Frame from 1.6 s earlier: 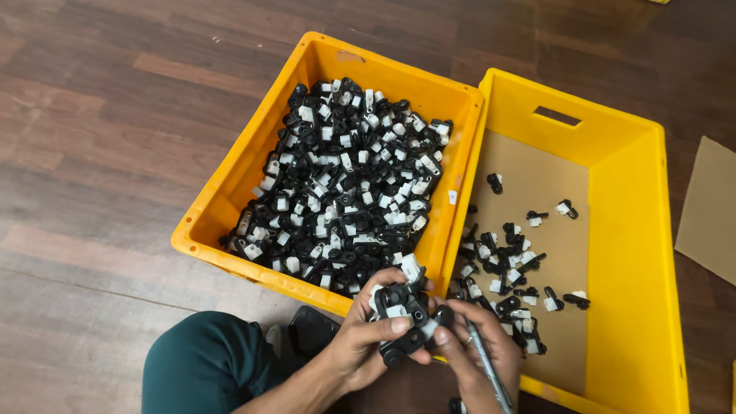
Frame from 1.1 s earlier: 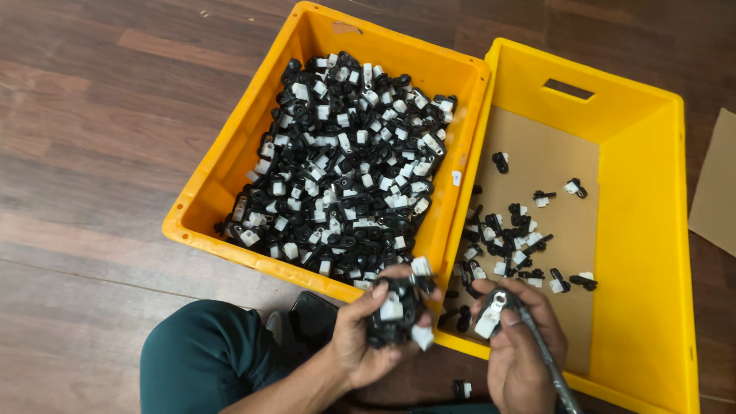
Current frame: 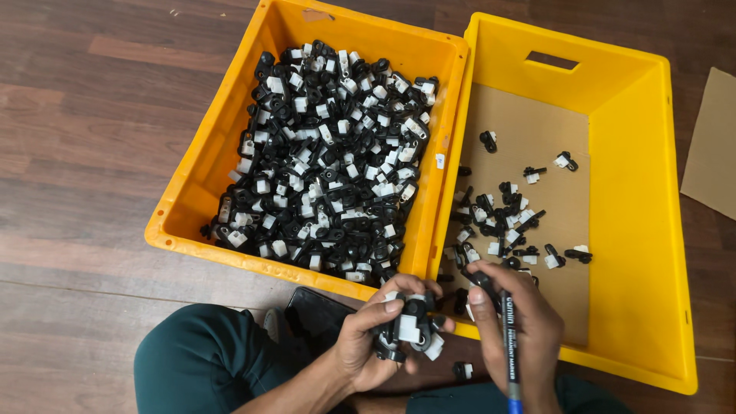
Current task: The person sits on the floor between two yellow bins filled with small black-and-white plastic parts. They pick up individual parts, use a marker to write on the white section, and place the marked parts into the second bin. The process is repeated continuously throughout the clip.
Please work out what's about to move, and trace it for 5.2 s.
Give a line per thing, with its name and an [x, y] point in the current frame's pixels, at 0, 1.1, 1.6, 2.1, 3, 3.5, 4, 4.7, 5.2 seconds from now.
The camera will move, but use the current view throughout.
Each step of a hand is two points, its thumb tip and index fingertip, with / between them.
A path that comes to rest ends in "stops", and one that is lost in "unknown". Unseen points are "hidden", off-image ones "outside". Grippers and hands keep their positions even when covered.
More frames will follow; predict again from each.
black marker with blue cap: [509, 345] [557, 352] [494, 355] [510, 373] [474, 366] [479, 365] [497, 351] [467, 364] [502, 353]
handful of black-and-white plastic parts: [406, 327] [398, 316] [412, 339] [416, 338] [407, 338] [409, 338] [414, 348] [407, 342] [410, 343]
black-and-white plastic part: [481, 287] [475, 288] [435, 303] [410, 291] [414, 293] [416, 292] [435, 302] [420, 303] [424, 305]
left hand: [397, 298]/[422, 291] [399, 289]/[406, 301] [429, 323]/[443, 321] [416, 306]/[435, 293] [418, 309]/[436, 286] [418, 308]/[439, 287] [417, 305]/[443, 317] [411, 280]/[432, 314] [413, 282]/[434, 314]
right hand: [472, 290]/[481, 265] [493, 295]/[491, 278] [437, 327]/[457, 296] [476, 321]/[474, 296] [432, 324]/[444, 306] [437, 326]/[445, 309] [442, 325]/[454, 284] [437, 325]/[448, 306] [467, 310]/[475, 287]

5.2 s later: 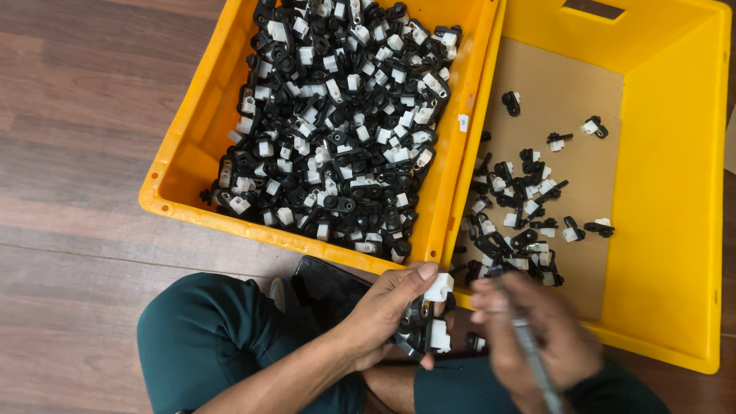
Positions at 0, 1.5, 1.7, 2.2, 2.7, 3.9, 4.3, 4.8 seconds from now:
black marker with blue cap: [528, 347] [512, 347] [508, 340] [484, 352] [485, 353] [523, 363] [501, 355] [521, 354]
handful of black-and-white plastic parts: [421, 328] [429, 329] [429, 328] [413, 316] [413, 320] [420, 351] [418, 330] [421, 330]
black-and-white plastic part: hidden [448, 284] [437, 283] [420, 267] [428, 273] [451, 309] [440, 283] [444, 289]
left hand: [427, 263]/[447, 297] [449, 307]/[464, 292] [445, 300]/[459, 288] [426, 283]/[442, 271] [432, 290]/[450, 275] [433, 285]/[463, 324] [427, 267]/[450, 313] [429, 273]/[460, 312]
right hand: [489, 298]/[500, 273] [474, 294]/[474, 280] [464, 286]/[462, 274] [448, 310]/[457, 291] [443, 306]/[454, 291] [463, 306]/[451, 280] [467, 311]/[479, 293] [487, 299]/[496, 283]

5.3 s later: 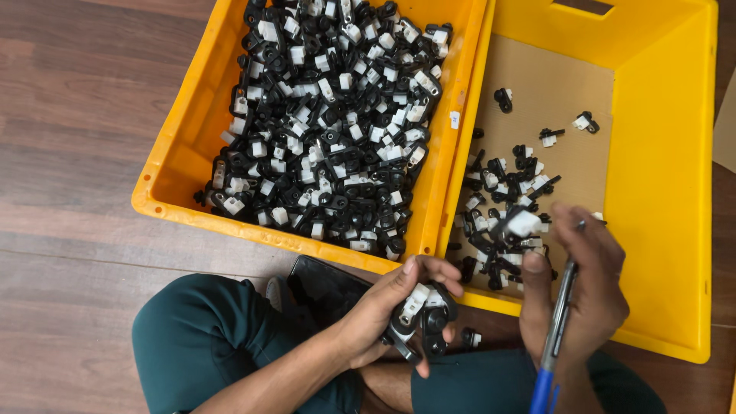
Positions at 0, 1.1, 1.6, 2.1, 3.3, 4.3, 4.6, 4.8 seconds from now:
black marker with blue cap: [558, 324] [491, 336] [484, 349] [483, 347] [510, 355] [509, 345] [503, 341] [568, 327]
handful of black-and-white plastic parts: [420, 320] [414, 318] [404, 308] [405, 309] [414, 334] [412, 318] [414, 322] [367, 263]
black-and-white plastic part: hidden [435, 279] [419, 268] [421, 268] [444, 304] [435, 285] [443, 287] [533, 216]
left hand: [411, 254]/[457, 281] [444, 305]/[456, 290] [422, 283]/[438, 279] [426, 284]/[431, 293] [428, 283]/[449, 319] [427, 272]/[443, 299] [425, 275]/[436, 307] [357, 212]/[376, 250]
right hand: [522, 253]/[543, 229] [432, 305]/[450, 276] [446, 304]/[455, 286] [436, 299]/[446, 285] [457, 299]/[439, 275] [475, 288]/[485, 273] [454, 298]/[460, 274] [546, 261]/[553, 240]

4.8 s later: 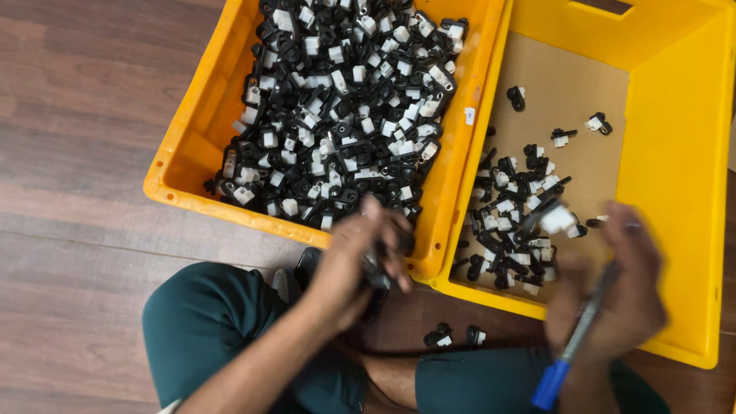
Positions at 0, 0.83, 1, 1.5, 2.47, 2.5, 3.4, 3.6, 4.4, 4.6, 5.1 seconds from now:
black marker with blue cap: [581, 328] [351, 328] [348, 322] [349, 325] [348, 325] [348, 326] [485, 330] [513, 325] [514, 340] [481, 342] [474, 344]
handful of black-and-white plastic parts: [381, 259] [318, 217] [320, 218] [321, 219] [319, 218] [320, 218] [395, 316] [399, 302] [409, 307] [403, 303] [401, 303]
black-and-white plastic part: hidden hidden hidden hidden hidden hidden [428, 298] [449, 286] [426, 270] [418, 262] [419, 265]
left hand: [372, 208]/[389, 246] [305, 169]/[321, 189] [308, 168]/[323, 189] [309, 171]/[323, 194] [307, 168]/[321, 194] [307, 168]/[321, 193] [414, 284]/[442, 251] [418, 273]/[436, 256] [431, 287]/[442, 290] [422, 280]/[436, 285] [423, 282]/[433, 293]
right hand: [561, 262]/[568, 242] [340, 305]/[343, 268] [339, 302]/[342, 265] [337, 299]/[342, 265] [336, 294]/[338, 256] [336, 296]/[339, 257] [440, 316]/[446, 284] [461, 306]/[469, 282] [476, 296]/[478, 264] [461, 315]/[462, 291] [441, 304]/[449, 288]

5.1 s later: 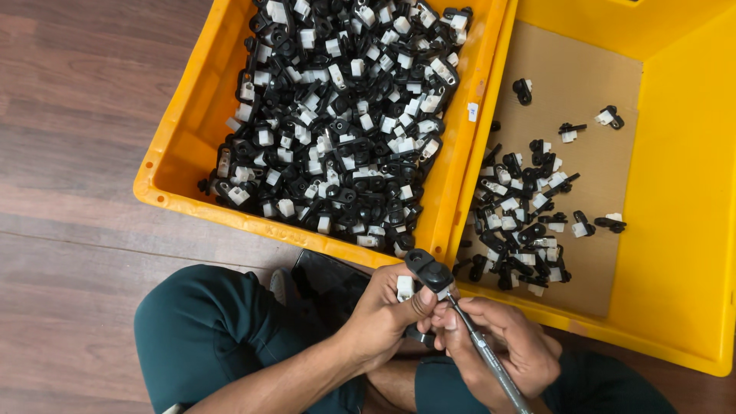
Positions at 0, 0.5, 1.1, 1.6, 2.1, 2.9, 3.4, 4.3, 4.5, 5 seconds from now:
black marker with blue cap: [490, 359] [491, 357] [511, 354] [518, 352] [487, 361] [543, 337] [502, 359] [529, 359] [500, 365] [499, 362]
handful of black-and-white plastic parts: [411, 312] [410, 313] [416, 323] [416, 327] [415, 320] [415, 319] hidden hidden hidden hidden
black-and-white plastic part: [430, 273] [431, 275] [450, 292] [440, 296] [436, 286] [484, 266] [538, 146] stops
black-and-white plastic part: hidden hidden hidden hidden hidden [417, 309] [432, 310] [440, 274] stops
left hand: [434, 290]/[445, 302] [438, 294]/[444, 305] [445, 299]/[461, 313] [438, 276]/[445, 312] [430, 265]/[443, 304] [415, 255]/[451, 288] [395, 257]/[428, 247] [445, 291]/[460, 294] stops
right hand: [453, 314]/[462, 297] [451, 315]/[461, 300] [456, 318]/[483, 282] [479, 301]/[481, 275] [451, 314]/[464, 298] [484, 277]/[502, 249] [439, 320]/[441, 295] [480, 323]/[496, 301] [474, 323]/[481, 302] [456, 314]/[470, 296]

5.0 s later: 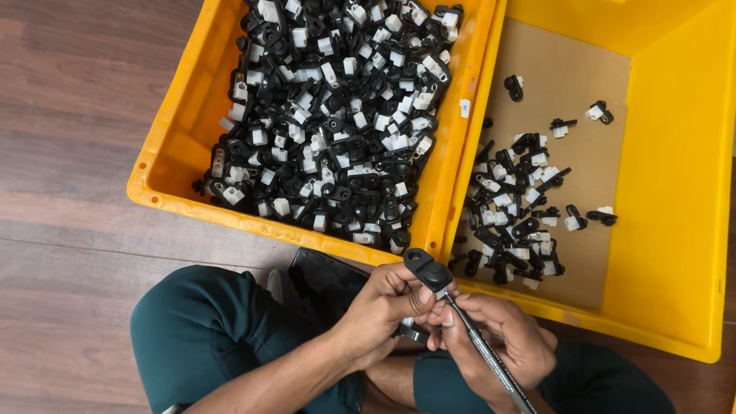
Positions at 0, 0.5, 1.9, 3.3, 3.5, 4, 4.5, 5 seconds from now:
black marker with blue cap: [490, 356] [490, 359] [511, 317] [555, 296] [496, 323] [545, 302] [554, 331] [503, 324]
black-and-white plastic part: [429, 273] [428, 274] [437, 239] [520, 200] hidden hidden hidden hidden
black-and-white plastic part: [409, 332] [410, 334] [424, 286] [413, 280] [410, 268] [469, 270] [437, 226] [439, 238]
left hand: [432, 287]/[450, 289] [434, 292]/[450, 293] [434, 215]/[453, 257] [398, 202]/[434, 245] [390, 199]/[428, 229] [453, 268]/[471, 275] [446, 250]/[458, 243] [441, 256]/[458, 252]
right hand: [448, 310]/[461, 292] [447, 314]/[458, 299] [466, 263]/[478, 243] [506, 221]/[533, 200] [451, 273]/[468, 249] [492, 262]/[491, 245] [515, 263]/[520, 244] [462, 275]/[476, 258]

